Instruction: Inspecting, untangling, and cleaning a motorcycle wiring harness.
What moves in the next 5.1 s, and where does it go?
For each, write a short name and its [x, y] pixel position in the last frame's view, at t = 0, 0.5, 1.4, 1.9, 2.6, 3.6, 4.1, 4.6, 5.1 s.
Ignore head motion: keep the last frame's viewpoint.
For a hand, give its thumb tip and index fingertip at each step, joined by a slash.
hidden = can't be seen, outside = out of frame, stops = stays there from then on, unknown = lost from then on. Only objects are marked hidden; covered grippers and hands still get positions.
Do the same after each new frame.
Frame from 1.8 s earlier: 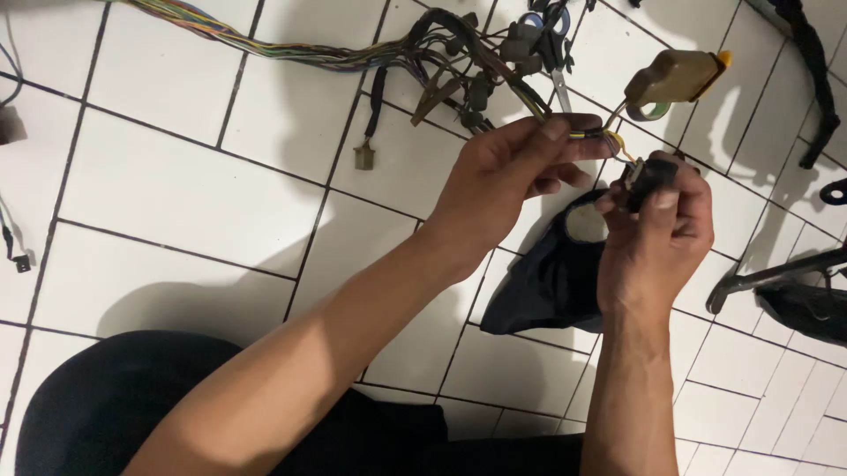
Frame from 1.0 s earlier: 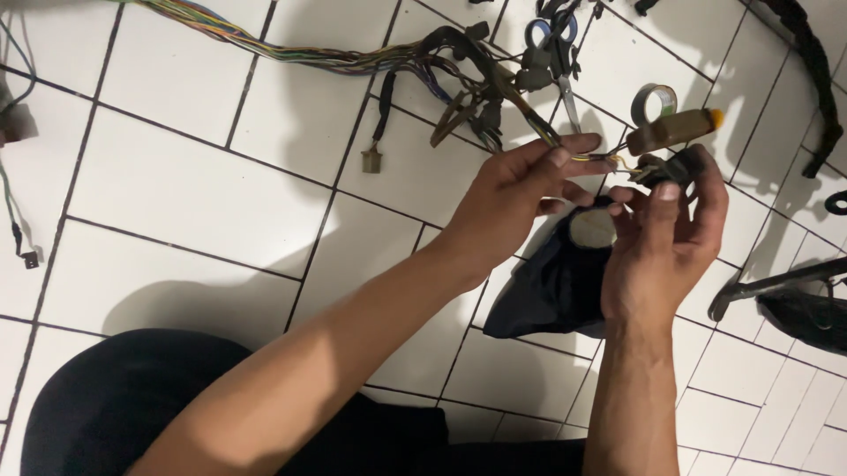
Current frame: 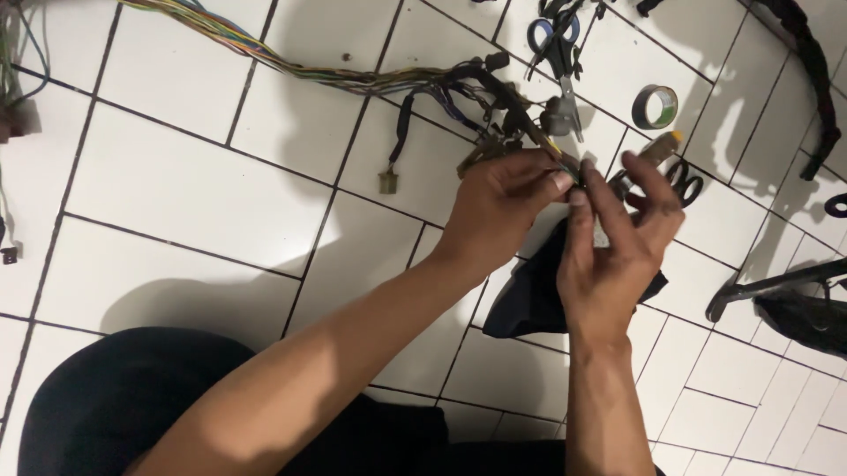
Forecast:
multicolored wiring harness: [450, 79] [458, 83] [426, 73] [426, 73] [426, 73] [426, 73] [410, 61] [523, 17] [500, 66]
dark navy cloth: [543, 291] [543, 291] [543, 291] [589, 277] outside outside [375, 345] [366, 274] [505, 210]
left hand: [561, 178]/[568, 172] [544, 185]/[554, 179] [556, 219]/[556, 202] [562, 195]/[560, 204] outside/[592, 359] [351, 236]/[346, 190] [423, 101]/[414, 47] unknown
right hand: [580, 197]/[584, 174] [588, 196]/[588, 189] [626, 184]/[644, 159] [627, 225]/[658, 209] [778, 238]/[758, 246] [421, 377]/[452, 351] [283, 289]/[312, 237] [375, 51]/[414, 7] [238, 208]/[248, 181]

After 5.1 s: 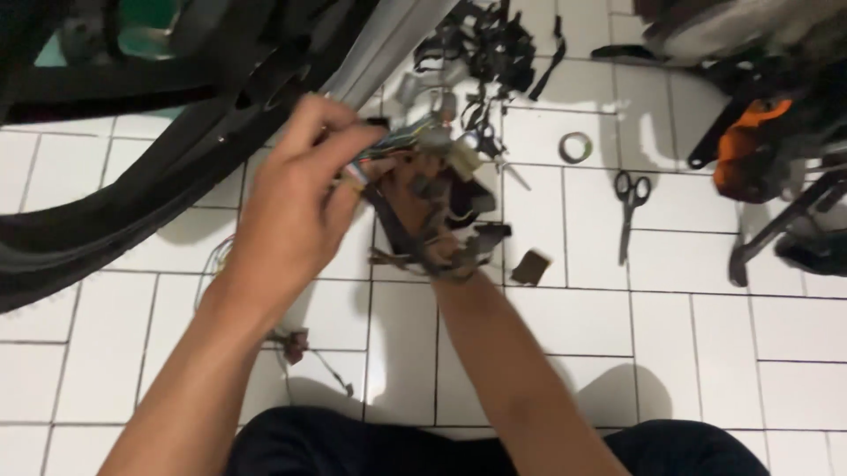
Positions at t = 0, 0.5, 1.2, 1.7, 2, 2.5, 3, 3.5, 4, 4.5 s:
multicolored wiring harness: [390, 143] [437, 121] [430, 196] [428, 197] [427, 203] [431, 201] [433, 200] [431, 199] [424, 206] [417, 206]
dark navy cloth: [466, 205] [549, 256] [584, 257] [561, 241] [561, 241] [561, 241] [561, 241] [561, 241] [545, 135] [518, 204]
blue-handled scissors: [492, 152] [492, 152] [492, 152] [492, 152] [517, 105] [530, 110] [588, 119] [645, 188] stops
left hand: [355, 178]/[384, 132] [421, 137]/[448, 89] [430, 211]/[441, 185] [425, 217]/[432, 190] stops
right hand: [350, 285]/[351, 268] [486, 264]/[497, 254] [551, 187]/[561, 170] [549, 137]/[544, 132] [545, 153]/[545, 157] [540, 163]/[542, 151] [578, 155]/[580, 154] [616, 205]/[636, 199] [555, 117]/[579, 109] [521, 199]/[545, 190]

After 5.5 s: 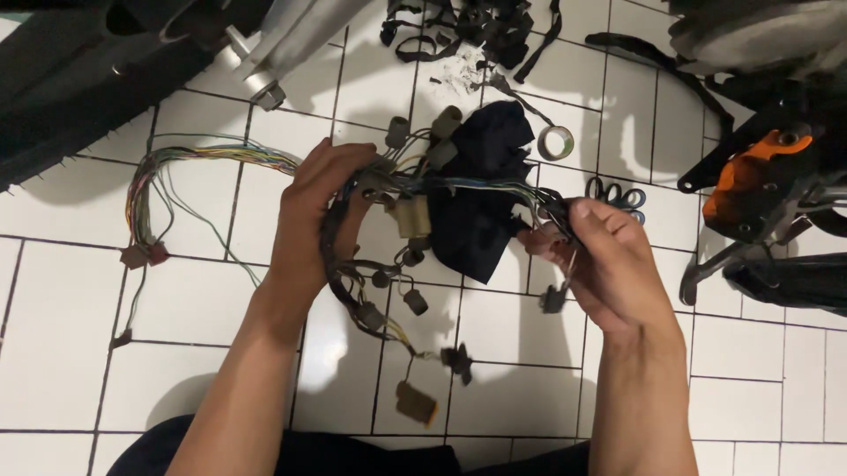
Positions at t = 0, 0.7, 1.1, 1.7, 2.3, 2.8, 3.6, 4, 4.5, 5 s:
multicolored wiring harness: [384, 180] [388, 202] [371, 199] [366, 196] [369, 197] [370, 200] [372, 202] [367, 192] stops
left hand: [367, 190]/[374, 157] [498, 243]/[493, 264] [487, 224]/[496, 227] [495, 236]/[496, 224] [484, 232]/[495, 209] [484, 234]/[495, 213] [494, 236]/[502, 211] [476, 249]/[469, 216] [339, 221]/[324, 231] [344, 223]/[337, 223]
right hand: [581, 206]/[561, 230] [547, 208]/[533, 222] [554, 206]/[541, 206] [553, 215]/[546, 188] [535, 243]/[527, 217] [545, 238]/[544, 220] [551, 224]/[557, 175] [519, 204]/[526, 192] [521, 228]/[518, 189] [535, 247]/[556, 204]

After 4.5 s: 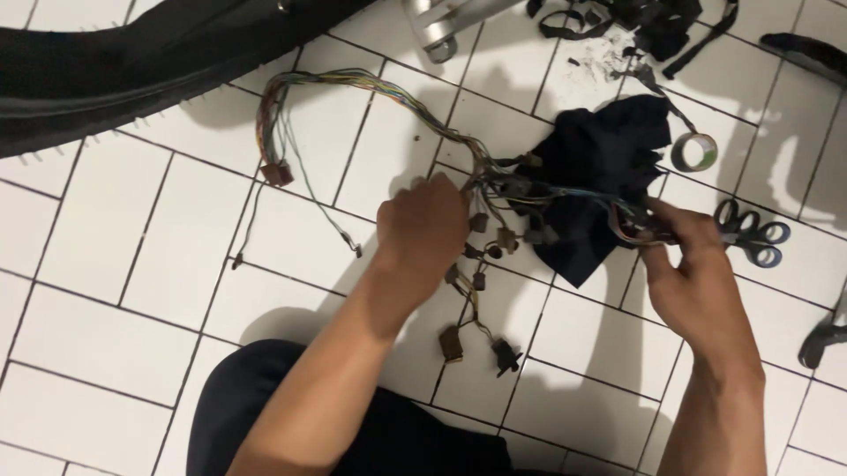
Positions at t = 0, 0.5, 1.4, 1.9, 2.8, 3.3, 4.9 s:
multicolored wiring harness: [487, 175] [487, 174] [494, 177] [499, 153] [480, 140] [462, 123] [446, 91]
dark navy cloth: [596, 178] [596, 178] [596, 178] [596, 178] [606, 177] [613, 257] [490, 179]
left hand: [458, 194]/[440, 201] [462, 197]/[454, 196] [503, 180]/[481, 180] [492, 151]/[498, 158] [461, 132]/[465, 140] [443, 116]/[440, 124] [413, 85]/[384, 104]
right hand: [648, 244]/[654, 202] [660, 266]/[694, 227] [633, 233]/[628, 223] [682, 219]/[678, 207] [520, 272]/[584, 193] [567, 297]/[608, 305] [467, 173]/[494, 130]

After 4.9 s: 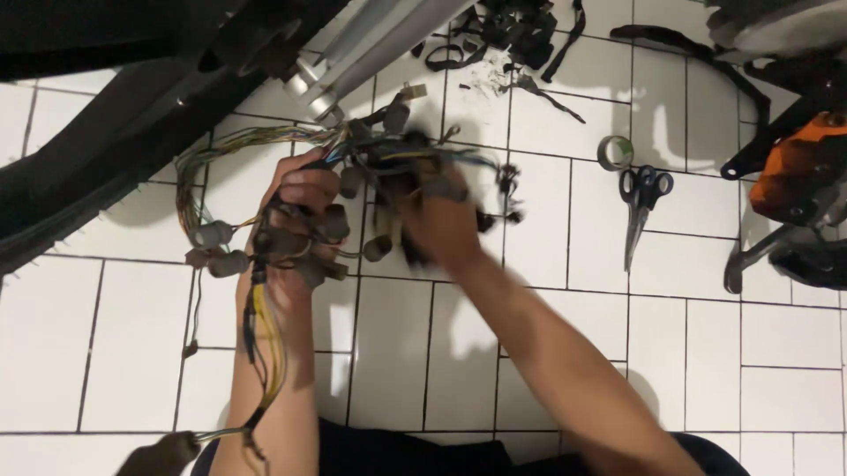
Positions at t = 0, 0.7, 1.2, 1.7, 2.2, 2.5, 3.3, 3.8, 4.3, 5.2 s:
multicolored wiring harness: [347, 143] [360, 110] [348, 135] [372, 155] [366, 141] [380, 141] [369, 161] [357, 172] [367, 177] [389, 170]
dark navy cloth: [423, 205] [550, 325] [511, 229] [541, 193] [549, 271] [540, 153] [578, 197] [544, 283] stops
left hand: [313, 146]/[289, 173] [295, 156]/[302, 167] [295, 152]/[298, 167] [325, 159]/[317, 172] [334, 152]/[309, 184] [343, 158]/[315, 193] [333, 169]/[314, 194] [332, 185]/[346, 182] [353, 188]/[370, 174] [375, 186]/[395, 169]
right hand: [405, 201]/[418, 155] [542, 288]/[565, 250] [526, 190]/[565, 168] [513, 182]/[558, 147] [567, 252]/[608, 233] [556, 138]/[579, 109] [598, 164]/[612, 144] [491, 346]/[491, 296] [499, 346]/[491, 316] [586, 273]/[588, 277]

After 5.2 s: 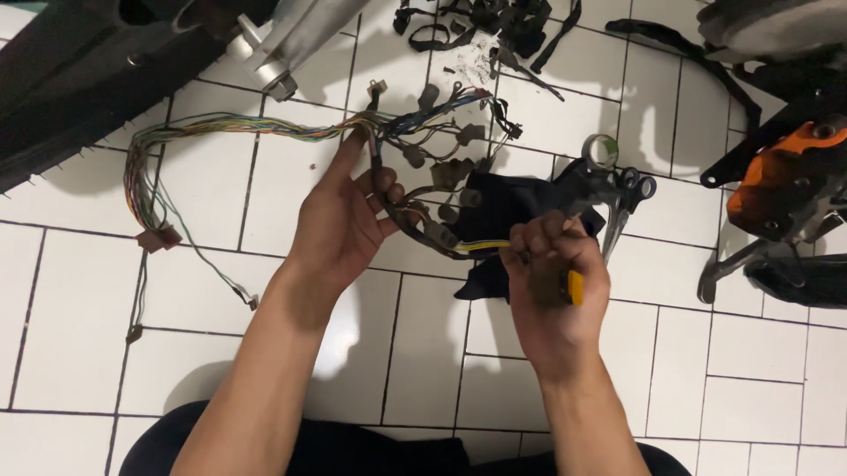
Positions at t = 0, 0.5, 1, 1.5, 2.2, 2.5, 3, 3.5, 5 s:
multicolored wiring harness: [373, 130] [386, 119] [394, 122] [404, 129] [423, 142] [424, 143] [428, 147] [422, 146] [421, 146]
left hand: [359, 147]/[380, 133] [396, 176]/[376, 120] [398, 181]/[382, 120] [405, 189]/[393, 123] [418, 205]/[410, 135] [419, 208]/[411, 136] [425, 214]/[418, 141] [416, 206]/[407, 137] [417, 206]/[409, 135]
right hand: [558, 239]/[560, 243] [568, 213]/[552, 240] [552, 210]/[537, 233] [542, 213]/[531, 234] [537, 213]/[523, 231] [536, 211]/[523, 229] [535, 213]/[523, 232] [558, 227]/[534, 243] [551, 226]/[525, 233]

